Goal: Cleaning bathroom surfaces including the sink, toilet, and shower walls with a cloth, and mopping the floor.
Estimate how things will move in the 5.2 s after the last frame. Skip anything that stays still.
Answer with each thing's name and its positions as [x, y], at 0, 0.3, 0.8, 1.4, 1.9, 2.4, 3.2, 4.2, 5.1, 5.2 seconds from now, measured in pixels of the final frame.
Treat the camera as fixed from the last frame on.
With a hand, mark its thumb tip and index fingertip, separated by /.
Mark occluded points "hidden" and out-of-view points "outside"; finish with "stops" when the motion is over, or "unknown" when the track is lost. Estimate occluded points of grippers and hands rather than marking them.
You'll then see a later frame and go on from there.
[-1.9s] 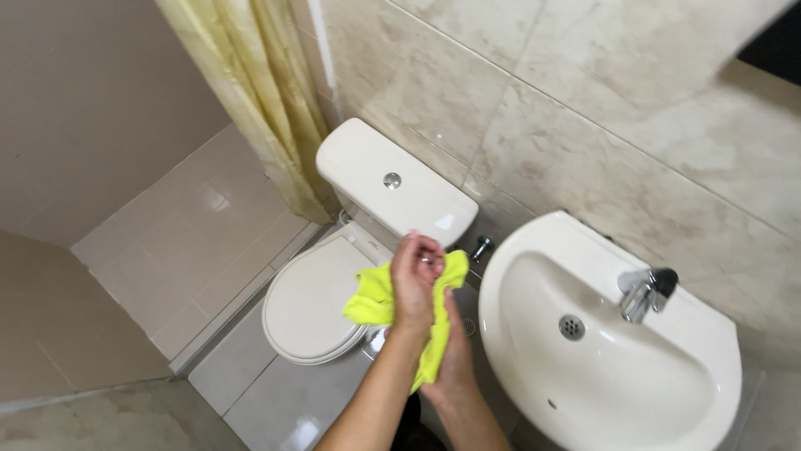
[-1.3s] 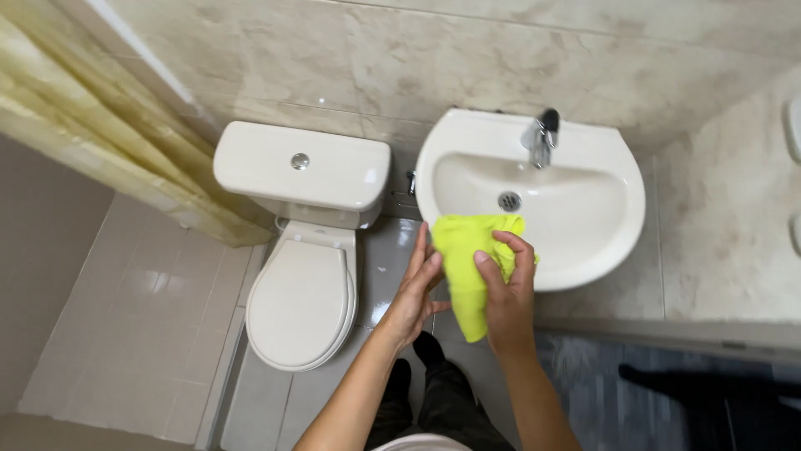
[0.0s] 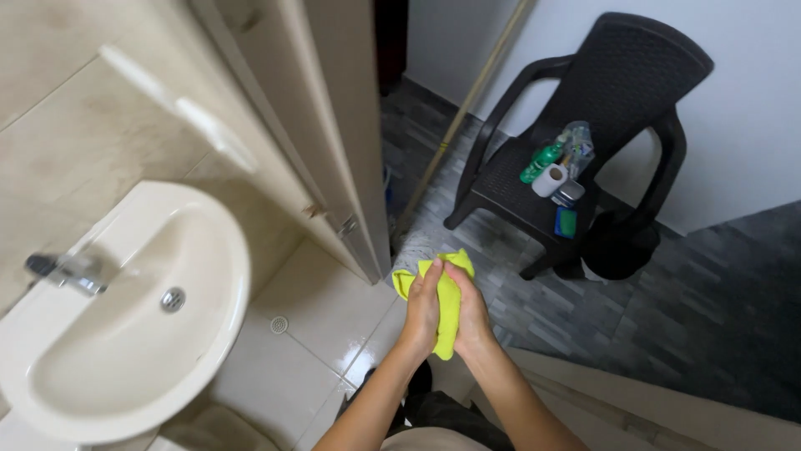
yellow cleaning cloth: [444, 298] [465, 254] [503, 187] [538, 136] [557, 139] [567, 142] [577, 163] [406, 337] [142, 285] [142, 271]
clear plastic toothbrush holder: [576, 150] [576, 150] [576, 150] [575, 138] [583, 141] [611, 140] [589, 155] [421, 266] [123, 194] [115, 183]
left hand: [438, 257]/[448, 270] [466, 225]/[459, 233] [505, 172]/[496, 179] [537, 131]/[531, 137] [558, 134]/[551, 140] [557, 135]/[555, 142] [595, 158]/[579, 127] [417, 304]/[380, 261] [114, 233]/[81, 225] [111, 225]/[77, 229]
right hand: [427, 268]/[439, 263] [478, 216]/[477, 224] [584, 149]/[585, 157] [577, 116]/[604, 125] [587, 122]/[604, 126] [612, 123]/[630, 130] [593, 151]/[615, 130] [406, 310]/[421, 252] [76, 241]/[92, 187] [64, 227]/[85, 176]

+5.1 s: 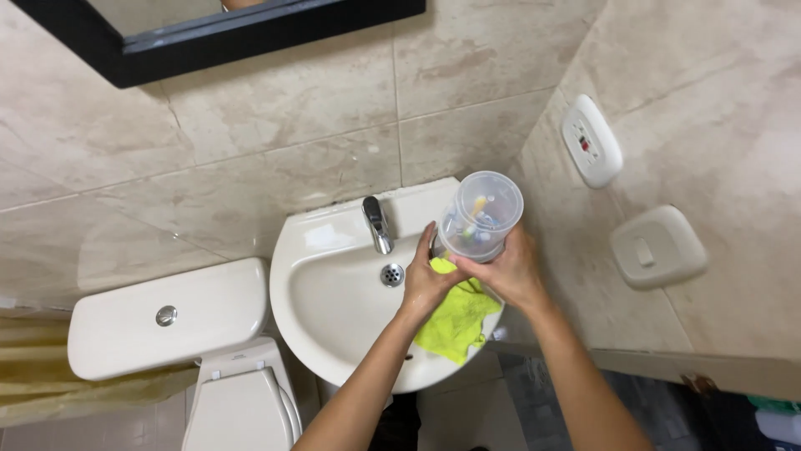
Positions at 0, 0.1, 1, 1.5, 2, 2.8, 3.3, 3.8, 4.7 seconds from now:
yellow cleaning cloth: [456, 318] [452, 297] [437, 266] [440, 280] [522, 368] outside outside outside outside
clear plastic toothbrush holder: [478, 219] [470, 200] [441, 179] [454, 179] stops
green spray bottle: [800, 400] [800, 400] [800, 400] [800, 400] [800, 400] [800, 400] [800, 400] [800, 400] [789, 370]
left hand: [478, 267]/[434, 224] [466, 249]/[417, 216] [451, 239]/[412, 203] [451, 254]/[418, 229] [564, 356]/[547, 335] outside outside outside outside
right hand: [453, 258]/[492, 218] [444, 232]/[483, 198] [416, 201]/[452, 165] [435, 216]/[493, 173] [558, 331]/[540, 325] outside outside outside outside

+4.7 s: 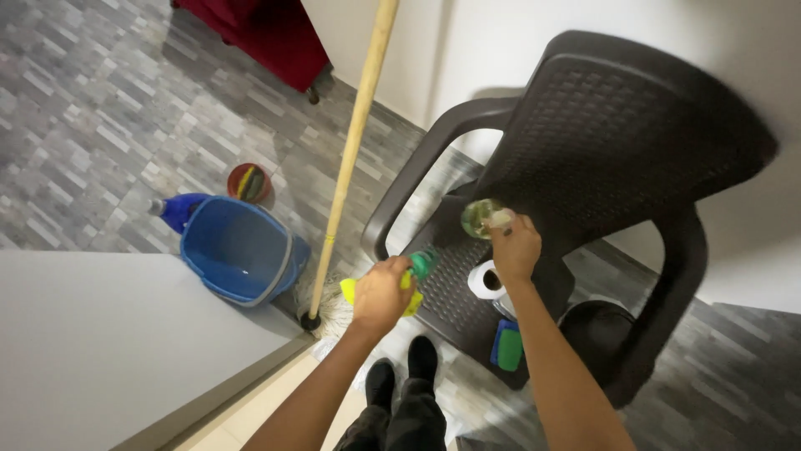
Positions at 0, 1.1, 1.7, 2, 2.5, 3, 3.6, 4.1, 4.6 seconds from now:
yellow cleaning cloth: [390, 296] outside outside outside outside outside outside outside outside
green spray bottle: [419, 266] outside outside outside outside outside outside outside outside
yellow liquid soap pump bottle: [484, 218] outside outside outside outside outside outside outside outside
left hand: [412, 281]/[410, 269] outside outside outside outside outside outside outside outside
right hand: [489, 221]/[504, 216] outside outside outside outside outside outside outside outside

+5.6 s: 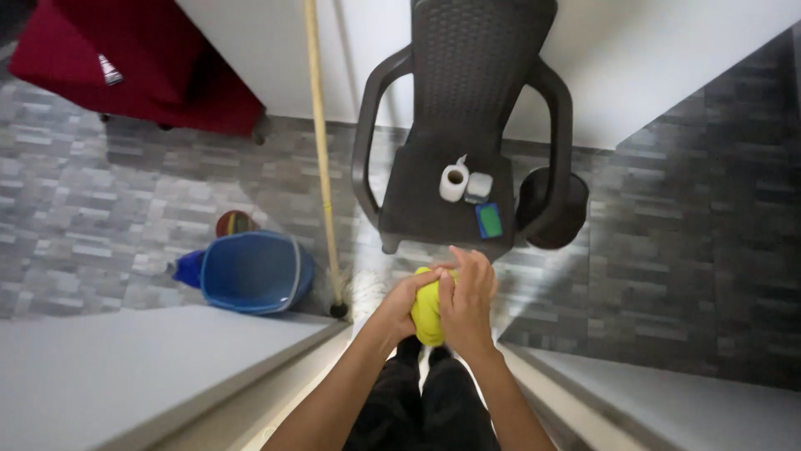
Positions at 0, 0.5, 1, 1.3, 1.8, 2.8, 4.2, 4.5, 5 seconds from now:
yellow cleaning cloth: [429, 311] [442, 203] [437, 202] [435, 201] [398, 254] outside outside outside outside
toilet paper roll: [453, 182] [453, 182] [451, 178] [435, 185] [414, 217] outside outside outside outside
small jar with grey lid: [478, 188] [478, 188] [473, 185] [476, 175] [443, 175] outside outside outside outside
left hand: [446, 261]/[452, 272] [459, 190]/[448, 179] [458, 190]/[448, 175] [446, 184]/[432, 183] [401, 220]/[391, 223] outside outside outside outside
right hand: [448, 274]/[452, 250] [484, 199]/[492, 186] [473, 189]/[481, 163] [473, 177]/[487, 157] [438, 190]/[450, 151] outside outside outside outside

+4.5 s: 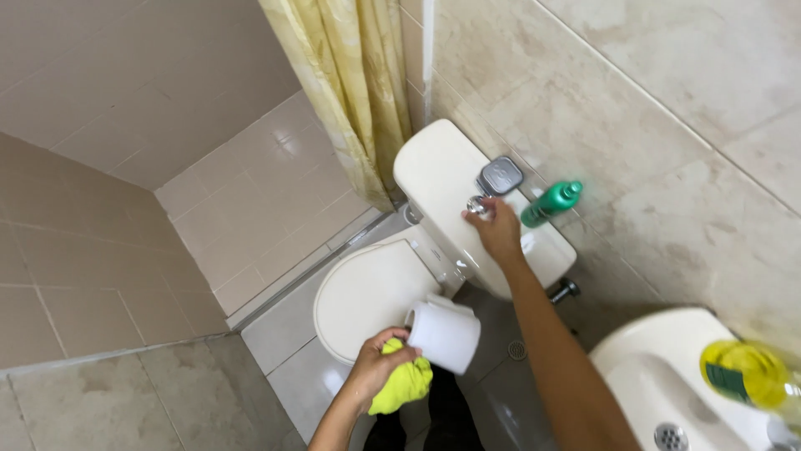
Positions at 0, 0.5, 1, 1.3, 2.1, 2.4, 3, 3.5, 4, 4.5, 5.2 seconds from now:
yellow cleaning cloth: [402, 381] [388, 398] [421, 366] [412, 351] [405, 353] [409, 386] outside outside outside outside outside
toilet paper roll: [443, 333] [437, 372] [535, 344] [560, 335] [541, 312] stops
left hand: [419, 353]/[413, 346] [411, 369]/[407, 363] [437, 341]/[438, 332] [426, 330]/[425, 328] [418, 334]/[417, 334] [425, 359]/[421, 359] outside outside outside outside outside
right hand: [467, 216]/[481, 204] [442, 379]/[463, 340] [532, 340]/[554, 366] [553, 332]/[587, 356] [518, 324]/[538, 333] [467, 406]/[473, 405] outside outside outside outside outside

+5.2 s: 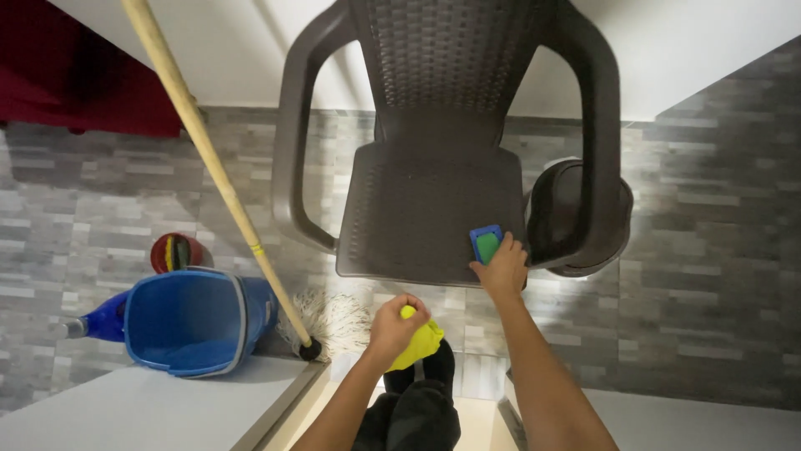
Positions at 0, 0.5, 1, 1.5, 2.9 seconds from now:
yellow cleaning cloth: [418, 342] [411, 381] outside hidden hidden
blue soap dish with green soap: [487, 244] [466, 258] outside outside outside
left hand: [428, 315]/[426, 312] [420, 323]/[417, 347] outside unknown
right hand: [474, 266]/[510, 236] [461, 291]/[485, 243] outside unknown

